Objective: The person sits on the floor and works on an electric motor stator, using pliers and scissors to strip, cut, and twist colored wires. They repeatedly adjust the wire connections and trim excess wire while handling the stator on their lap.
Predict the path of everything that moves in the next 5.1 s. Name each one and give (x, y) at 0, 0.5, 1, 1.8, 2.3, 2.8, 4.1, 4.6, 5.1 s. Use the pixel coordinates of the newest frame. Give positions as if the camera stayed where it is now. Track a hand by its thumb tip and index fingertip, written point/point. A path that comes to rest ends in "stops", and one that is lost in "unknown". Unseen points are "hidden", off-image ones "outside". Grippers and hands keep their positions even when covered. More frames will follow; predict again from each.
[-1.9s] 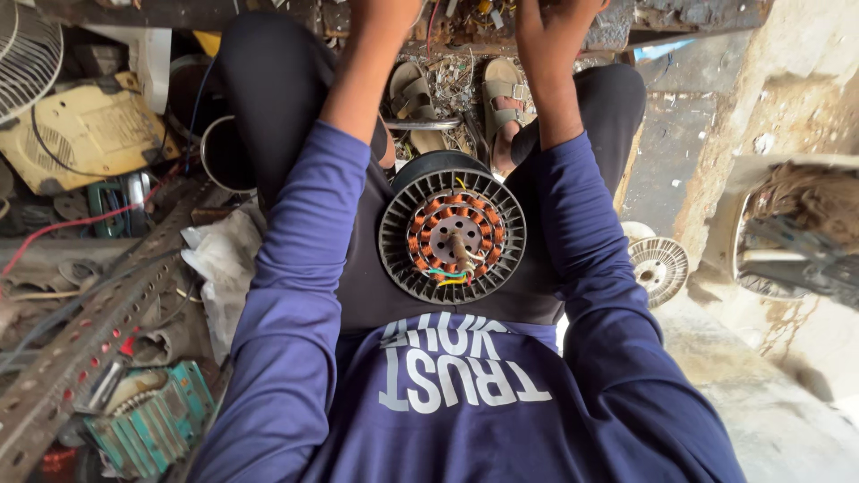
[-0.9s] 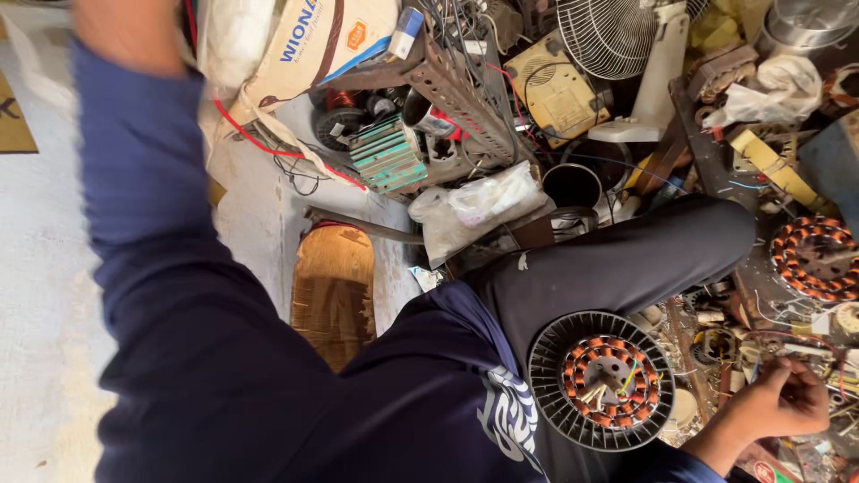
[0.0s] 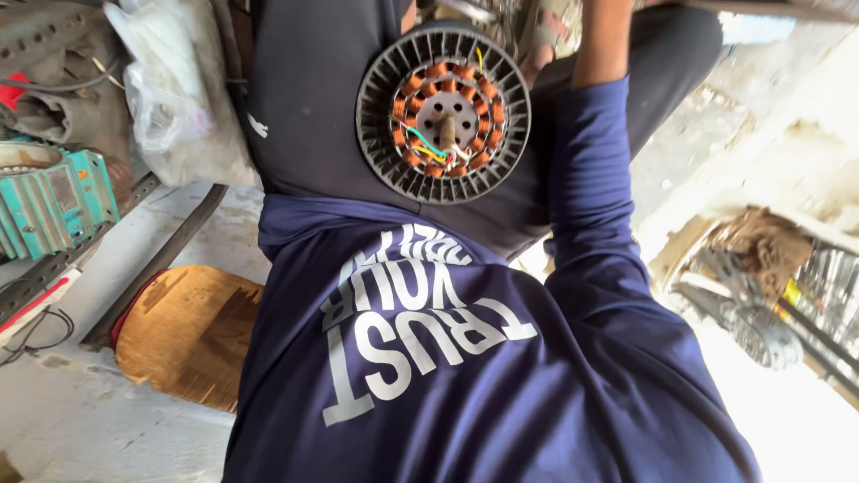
left hand: (237, 141)/(232, 143) (436, 22)/(433, 22) outside outside outside outside outside outside outside

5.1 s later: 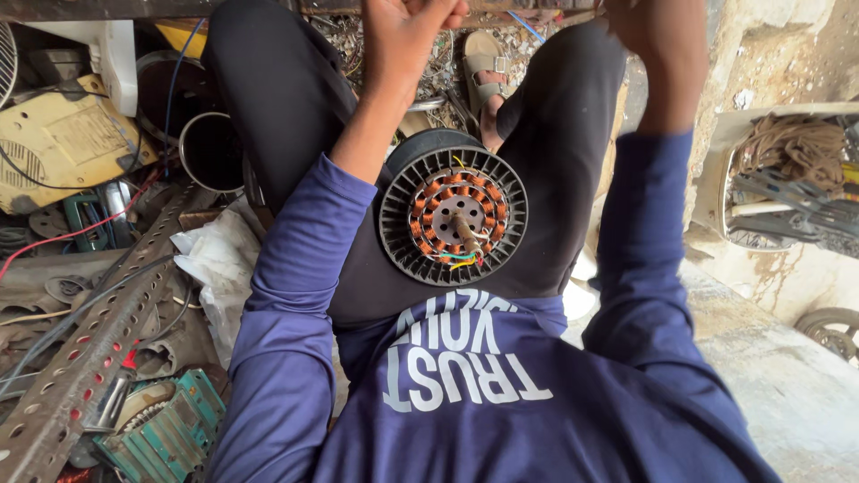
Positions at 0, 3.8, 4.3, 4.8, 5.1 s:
orange-handled scissors: hidden (496, 73) (493, 60) (491, 52) (487, 53)
right hand: (577, 31)/(586, 4) (491, 102)/(477, 75) (491, 96)/(468, 73) (487, 87)/(465, 67) (481, 88)/(467, 73)

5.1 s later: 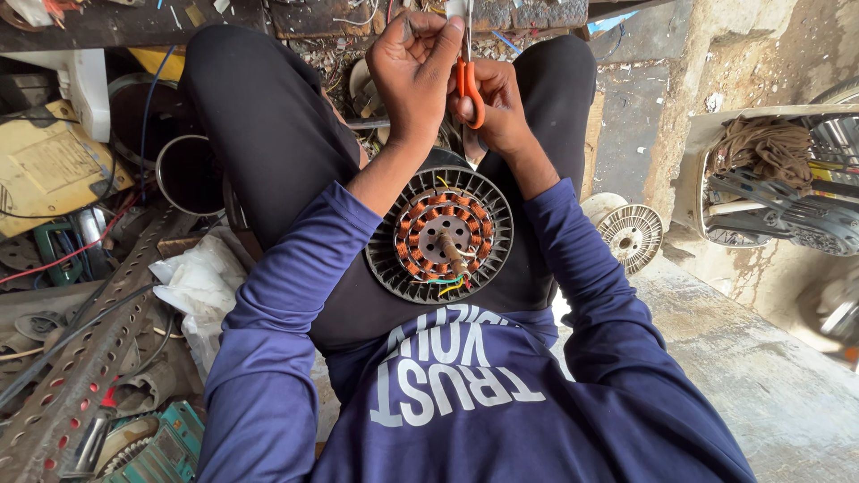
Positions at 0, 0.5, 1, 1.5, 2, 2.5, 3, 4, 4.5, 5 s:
motor stator with copper coils: (443, 236) (443, 236) (443, 236) (451, 233) (459, 244) (454, 248) (453, 252) (453, 249) (449, 251) (456, 241)
small white piece of insulation paper: (456, 8) (436, 16) (387, 247) hidden hidden hidden hidden hidden hidden hidden
left hand: (456, 26)/(450, 36) (433, 21)/(429, 26) (383, 244)/(372, 239) (452, 265)/(447, 262) (471, 275)/(453, 261) (459, 272)/(450, 260) (455, 269)/(452, 259) (459, 273)/(453, 254) (460, 269)/(454, 261) (456, 263)/(459, 259)
right hand: (463, 106)/(449, 92) (561, 16)/outside (548, 151)/(574, 140) (523, 258)/(538, 259) (496, 261)/(486, 252) (502, 263)/(474, 247) (489, 264)/(469, 253) (489, 255)/(465, 246) (462, 272)/(469, 256) (466, 263)/(475, 254)

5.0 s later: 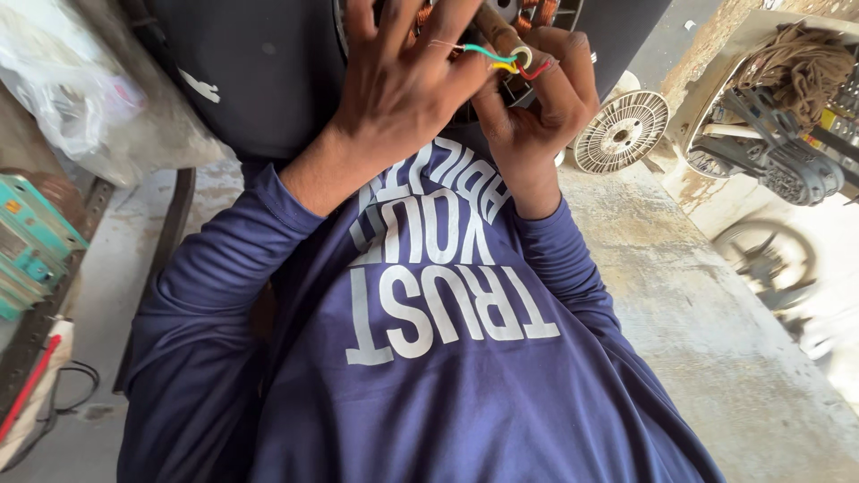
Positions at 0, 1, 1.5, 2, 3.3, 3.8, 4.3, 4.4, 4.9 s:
motor stator with copper coils: (481, 19) (500, 2) outside outside outside stops
length of white thread: hidden hidden hidden hidden hidden hidden outside outside (511, 154)
left hand: (468, 58)/(475, 52) (472, 54)/(466, 48) (476, 42)/(462, 42) (481, 50)/(473, 46) unknown
right hand: (482, 64)/(507, 48) (503, 61)/(522, 43) (501, 71)/(524, 44) (518, 55)/(532, 45) unknown

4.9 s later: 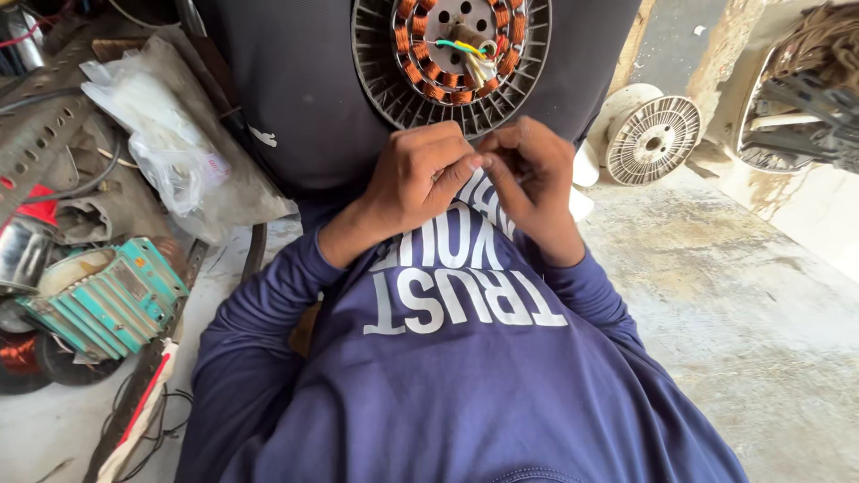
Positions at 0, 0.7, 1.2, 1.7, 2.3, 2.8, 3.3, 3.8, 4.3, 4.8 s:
motor stator with copper coils: (459, 35) (453, 74) (445, 69) (445, 64) (441, 61) (455, 51) (462, 32) (456, 26) (462, 64) (467, 42)
length of white thread: (481, 157) (530, 141) (516, 133) (513, 128) (515, 138) (498, 94) (498, 72) (491, 61) (488, 57) (494, 42)
left hand: (485, 159)/(457, 165) (445, 97)/(436, 74) (444, 92)/(434, 78) (440, 91)/(432, 76) (437, 89)/(430, 76) (404, 96)/(394, 97) (412, 104)/(403, 101) (406, 95)/(400, 83) (401, 127)/(402, 122) (415, 133)/(421, 130)
right hand: (482, 155)/(490, 155) (494, 73)/(485, 66) (476, 52)/(471, 55) (479, 62)/(466, 49) (490, 65)/(466, 56) (576, 119)/(569, 112) (548, 116)/(553, 111) (530, 108)/(537, 101) outside/(586, 4) outside

